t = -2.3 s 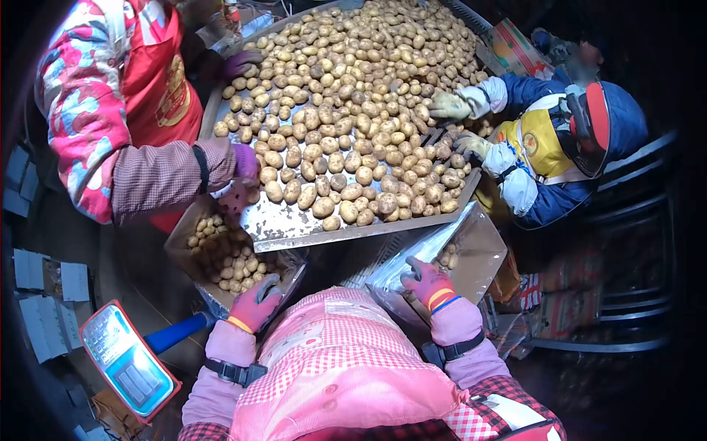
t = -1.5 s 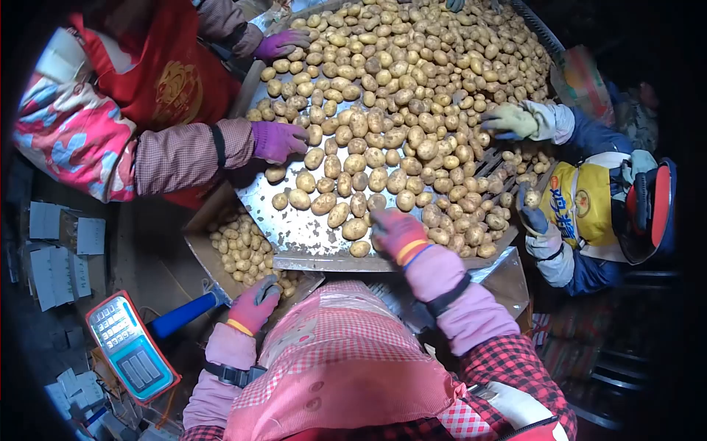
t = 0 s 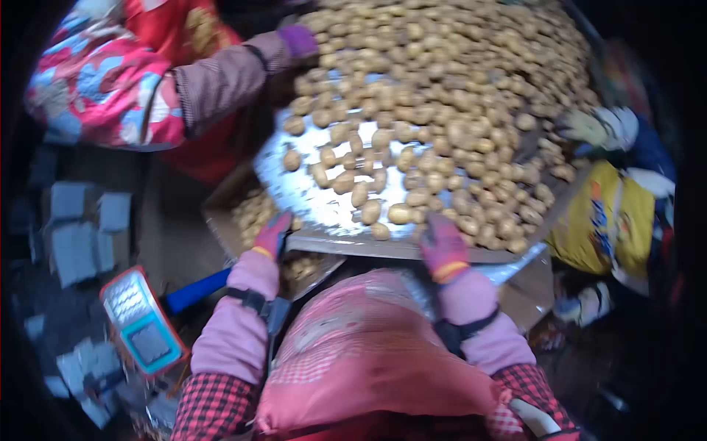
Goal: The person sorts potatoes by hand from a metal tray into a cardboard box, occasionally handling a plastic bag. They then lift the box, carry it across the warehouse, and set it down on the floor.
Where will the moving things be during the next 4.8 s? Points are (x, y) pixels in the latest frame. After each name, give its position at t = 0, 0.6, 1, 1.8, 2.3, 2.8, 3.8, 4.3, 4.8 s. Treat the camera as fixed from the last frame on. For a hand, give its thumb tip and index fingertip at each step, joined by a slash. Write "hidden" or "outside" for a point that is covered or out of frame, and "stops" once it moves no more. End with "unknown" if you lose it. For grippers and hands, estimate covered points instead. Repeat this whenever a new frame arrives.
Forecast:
pale oval potato: hidden hidden hidden (423, 206) (383, 254) (519, 379) hidden hidden hidden
left hand: (288, 224)/(285, 212) (285, 213)/(282, 207) (352, 246)/(355, 239) (354, 237)/(355, 235) (379, 250)/(391, 250) (402, 259)/(404, 260) (343, 235)/(352, 239) (335, 226)/(344, 235) (339, 227)/(349, 235)
right hand: (415, 236)/(422, 215) (502, 246)/(528, 229) (506, 188)/(529, 168) (413, 224)/(422, 193) (385, 273)/(387, 232) (523, 377)/(525, 367) (503, 272)/(533, 255) (504, 240)/(516, 234) (505, 270)/(512, 240)

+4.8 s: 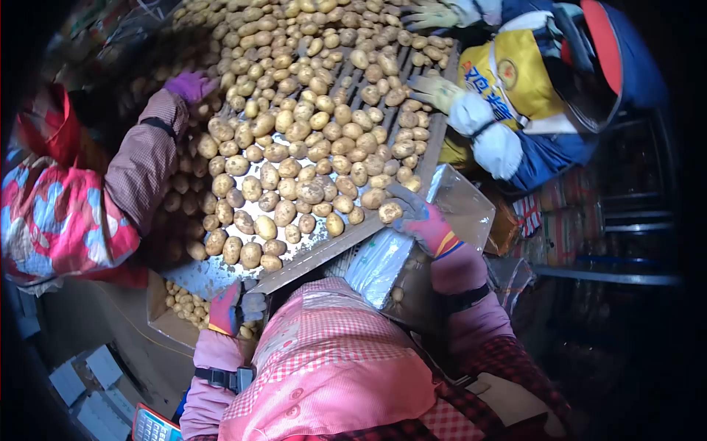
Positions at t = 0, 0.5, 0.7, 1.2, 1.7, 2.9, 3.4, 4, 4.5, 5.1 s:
speckled yellow potato: (390, 212) (466, 249) (463, 276) hidden hidden hidden hidden hidden hidden hidden
left hand: (234, 283)/(250, 282) (237, 281)/(253, 282) (238, 283)/(256, 282) (237, 284)/(252, 283) (237, 291)/(247, 288) (241, 283)/(256, 285) (222, 308)/(239, 299) (224, 297)/(240, 287) (232, 297)/(246, 286) (224, 316)/(239, 303)
right hand: (401, 225)/(393, 191) (483, 253)/(448, 246) (480, 278)/(466, 270) (450, 258)/(433, 246) (396, 175)/(403, 150) (480, 273)/(474, 260) (307, 217)/(305, 178) (346, 220)/(347, 199) (381, 146)/(356, 150) (338, 236)/(339, 207)

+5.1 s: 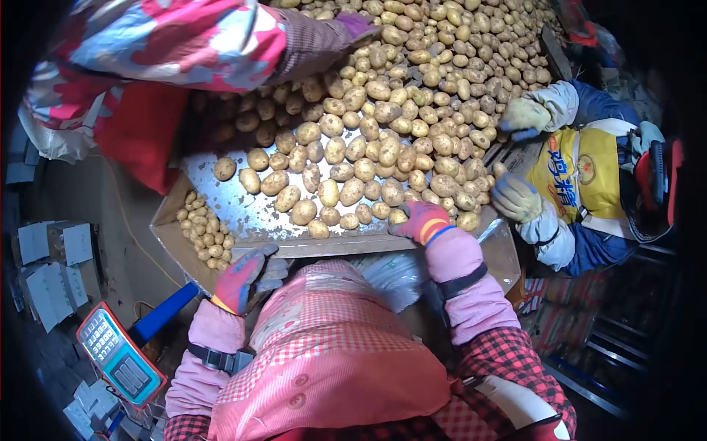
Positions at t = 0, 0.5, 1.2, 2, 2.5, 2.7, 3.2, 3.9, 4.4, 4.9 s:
yellow potato: (399, 216) (420, 234) (517, 363) hidden hidden hidden hidden hidden hidden hidden
oval tan potato: hidden hidden hidden hidden hidden (455, 217) (479, 239) (508, 264) hidden hidden
left hand: (256, 257)/(274, 251) (280, 245)/(295, 242) (307, 233)/(314, 243) (299, 230)/(311, 238) (299, 229)/(309, 238) (303, 230)/(311, 239) (301, 229)/(310, 239) (305, 228)/(313, 241) (305, 230)/(314, 242) (257, 248)/(274, 246)
right hand: (396, 233)/(405, 208) (425, 248)/(414, 229) (501, 358)/(505, 353) (493, 189)/(504, 178) (440, 215)/(459, 199) (447, 226)/(459, 206) (492, 180)/(504, 169) (518, 275)/(509, 262) (506, 348)/(504, 335) (435, 214)/(463, 191)

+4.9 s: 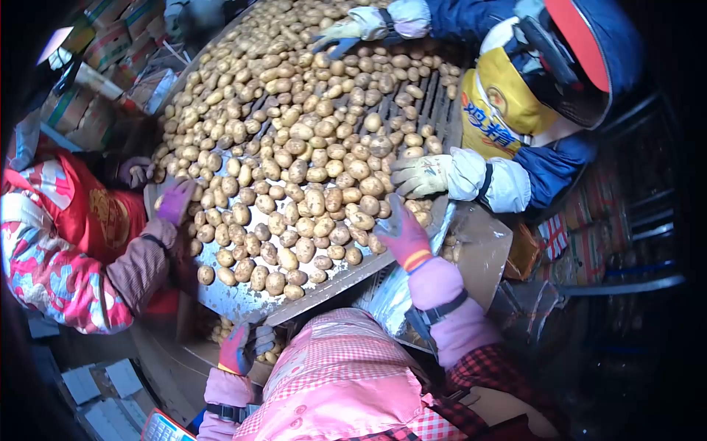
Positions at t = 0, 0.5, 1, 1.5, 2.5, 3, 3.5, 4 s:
left hand: (242, 325)/(260, 319) (241, 320)/(257, 316) (205, 324)/(212, 312) (206, 341)/(212, 331) (217, 339)/(223, 328) (248, 300)/(227, 279) stops
right hand: (377, 234)/(394, 199) (283, 174)/(324, 138) (320, 274)/(308, 253) (383, 200)/(371, 182) (361, 176)/(360, 155) (425, 205)/(429, 189) (395, 127)/(419, 123) (404, 158)/(400, 143)

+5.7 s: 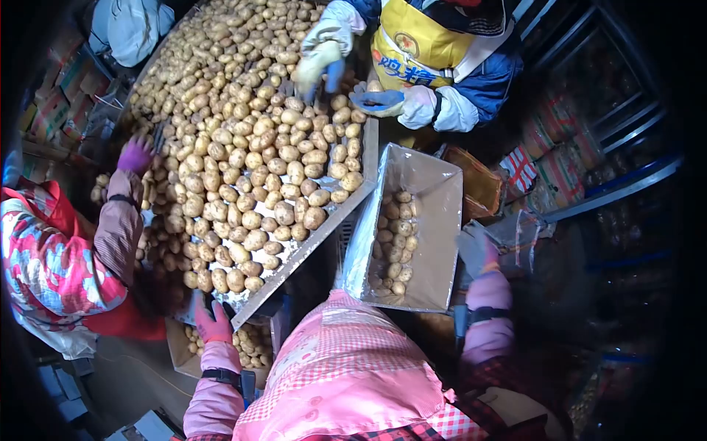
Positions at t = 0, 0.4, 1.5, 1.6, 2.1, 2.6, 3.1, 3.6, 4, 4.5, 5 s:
oval yellow potato: hidden hidden hidden hidden hidden (270, 200) (237, 221) (214, 308) (268, 275) hidden hidden
left hand: (216, 303)/(200, 292) (214, 305)/(200, 293) (249, 368)/(251, 358) (251, 370)/(252, 361) (248, 367)/(247, 357) (256, 379)/(252, 369) (259, 383)/(254, 373) (266, 388)/(261, 378) (264, 388)/(260, 380) (256, 385)/(253, 377) (261, 389)/(257, 381)
right hand: (475, 227)/(466, 226) (404, 202)/(399, 195) (295, 155)/(293, 125) (297, 151)/(293, 123) (282, 166)/(279, 154) (283, 198)/(267, 192) (246, 233)/(227, 211) (220, 316)/(211, 305) (272, 289)/(272, 284) (258, 263)/(252, 251) (206, 236)/(197, 220)

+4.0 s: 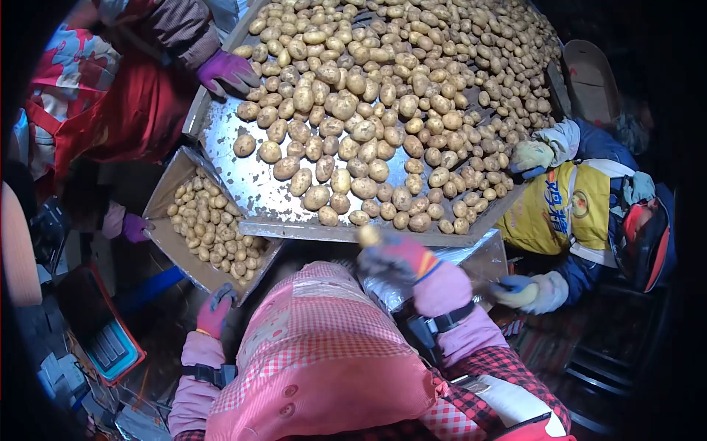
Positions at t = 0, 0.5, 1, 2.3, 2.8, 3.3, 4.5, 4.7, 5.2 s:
round yellow potato: hidden hidden hidden hidden hidden hidden (410, 117) (427, 140) (467, 305)
left hand: (228, 299)/(228, 286) (227, 292)/(228, 280) (226, 298)/(226, 286) (222, 292)/(220, 282) (215, 288)/(216, 279) (212, 296)/(212, 288) (234, 261)/(235, 245) (246, 253)/(248, 232) (340, 248)/(349, 221)
right hand: (367, 251)/(359, 242) (362, 213)/(362, 196) (352, 145)/(355, 123) (303, 102)/(301, 75) (432, 97)/(451, 79) (435, 110)/(442, 93) (419, 129)/(429, 111) (417, 148)/(428, 130) (481, 300)/(470, 290)

